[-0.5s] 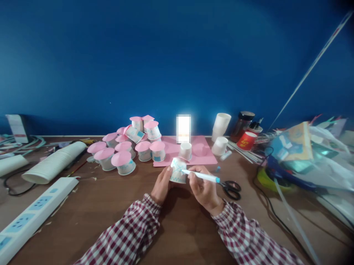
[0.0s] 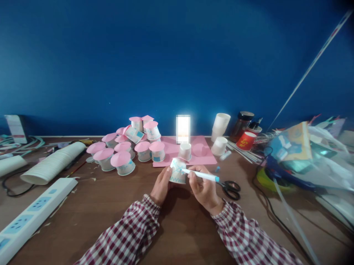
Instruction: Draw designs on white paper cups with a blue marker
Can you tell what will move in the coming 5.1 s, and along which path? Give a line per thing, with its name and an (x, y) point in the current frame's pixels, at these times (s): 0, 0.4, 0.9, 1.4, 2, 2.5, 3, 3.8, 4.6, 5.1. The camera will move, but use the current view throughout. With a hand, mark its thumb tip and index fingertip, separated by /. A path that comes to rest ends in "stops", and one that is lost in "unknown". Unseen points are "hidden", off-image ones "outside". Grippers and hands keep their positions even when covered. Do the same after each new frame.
white marker with blue end: (201, 174) (202, 174) (202, 176) (200, 178) (198, 179) (196, 180) stops
left hand: (171, 168)/(179, 166) (171, 168)/(178, 166) (170, 165)/(177, 164) (172, 169)/(175, 165) (173, 169)/(176, 164) (170, 165)/(172, 172) stops
right hand: (191, 173)/(190, 171) (192, 172)/(191, 171) (192, 174)/(190, 172) (191, 175)/(188, 174) (189, 177)/(186, 174) (187, 178)/(184, 175) stops

